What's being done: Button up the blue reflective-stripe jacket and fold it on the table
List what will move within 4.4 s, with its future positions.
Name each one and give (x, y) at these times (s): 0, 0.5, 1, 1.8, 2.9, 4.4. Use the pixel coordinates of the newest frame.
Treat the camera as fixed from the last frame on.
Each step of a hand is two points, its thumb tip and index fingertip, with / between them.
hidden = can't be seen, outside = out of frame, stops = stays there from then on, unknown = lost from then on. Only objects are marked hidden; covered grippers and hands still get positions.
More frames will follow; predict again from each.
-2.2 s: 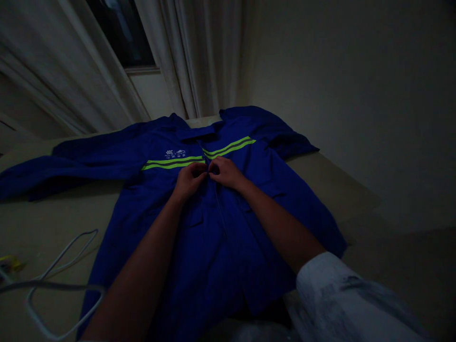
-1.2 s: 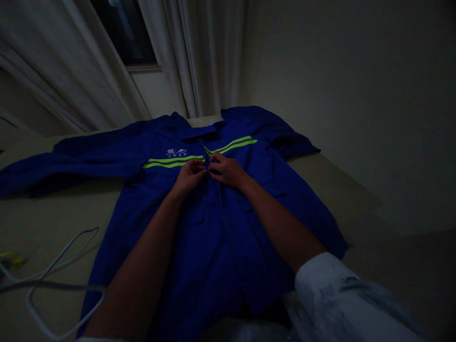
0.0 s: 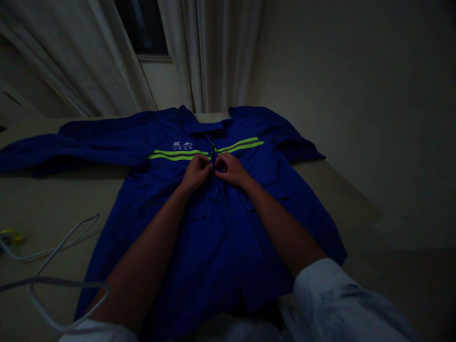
blue reflective-stripe jacket: (217, 199) (218, 202) (220, 203) (222, 204) (222, 209) (218, 211)
left hand: (212, 165)/(207, 161) (210, 164)/(213, 158) (212, 172)/(217, 168) (222, 193)/(227, 194) (225, 193)/(227, 189) (219, 196)/(222, 197)
right hand: (215, 172)/(216, 167) (216, 182)/(219, 174) (229, 193)/(230, 190) (230, 190)/(231, 189) (226, 193)/(228, 192) (225, 218)/(232, 212)

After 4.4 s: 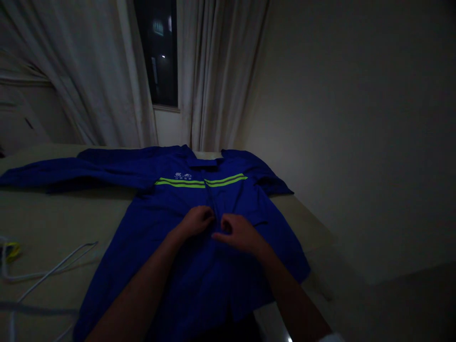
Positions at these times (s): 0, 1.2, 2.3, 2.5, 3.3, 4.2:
blue reflective-stripe jacket: (210, 230) (209, 223) (210, 221) (209, 219) (208, 217) (209, 215)
left hand: (211, 218)/(213, 219) (219, 244)/(223, 248) (222, 245)/(224, 244) (223, 246)/(225, 243) (222, 242)/(221, 239) (224, 240)/(216, 231)
right hand: (216, 234)/(222, 230) (229, 246)/(227, 244) (226, 248)/(224, 245) (229, 248)/(226, 244) (225, 252)/(221, 252) (225, 251)/(223, 245)

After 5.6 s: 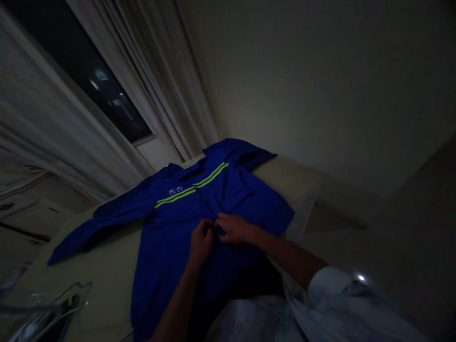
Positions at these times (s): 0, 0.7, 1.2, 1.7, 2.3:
blue reflective-stripe jacket: (205, 212) (205, 215) (206, 219) (209, 221) (212, 210)
left hand: (210, 229)/(215, 227) (222, 287)/(225, 265) (234, 275)/(242, 262) unknown
right hand: (220, 239)/(217, 230) (249, 272)/(233, 244) (239, 271)/(234, 270) (251, 156)/(252, 160) (228, 150)/(228, 145)

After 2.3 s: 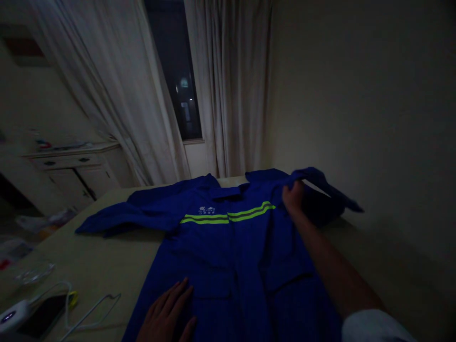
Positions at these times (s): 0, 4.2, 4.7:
blue reflective-stripe jacket: (239, 256) (227, 242) (226, 264)
left hand: (188, 315)/(195, 288) (164, 251)/(159, 250) (146, 279)/(143, 275)
right hand: (283, 189)/(284, 183) (298, 237)/(305, 236) (320, 253)/(328, 257)

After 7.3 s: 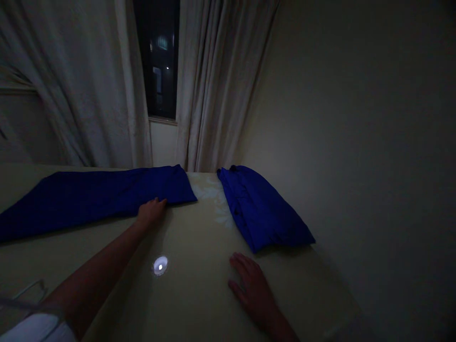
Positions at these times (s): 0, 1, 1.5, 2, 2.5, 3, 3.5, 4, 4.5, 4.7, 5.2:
blue jacket with short reflective stripes: (100, 195) (164, 280) (189, 230) (200, 324) (198, 276) (193, 273) (182, 283) (185, 276) (202, 275) (200, 277) (189, 260)
left hand: (162, 207)/(165, 203) (126, 236)/(110, 231) (127, 178)/(125, 174) (121, 288)/(125, 269) (152, 210)/(154, 203) (155, 230)/(153, 218) (149, 226)/(146, 227) (149, 230)/(146, 240) (123, 220)/(125, 231) (125, 222)/(126, 234) (129, 223)/(126, 236)
right hand: (230, 287)/(229, 261) (242, 227)/(244, 216) unknown

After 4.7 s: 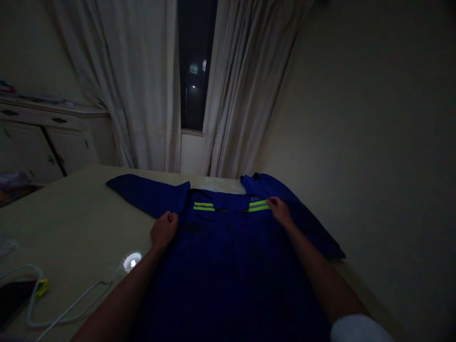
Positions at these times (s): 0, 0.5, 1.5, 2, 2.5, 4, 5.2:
blue jacket with short reflective stripes: (232, 266) (221, 251) (224, 255) (224, 259) (222, 260) (222, 264) (223, 264)
right hand: (270, 203)/(270, 200) (232, 184)/(232, 181) (231, 200)/(232, 202) (235, 198)/(237, 201) (239, 198)/(240, 201) (235, 201)/(235, 198) (234, 200)/(234, 199)

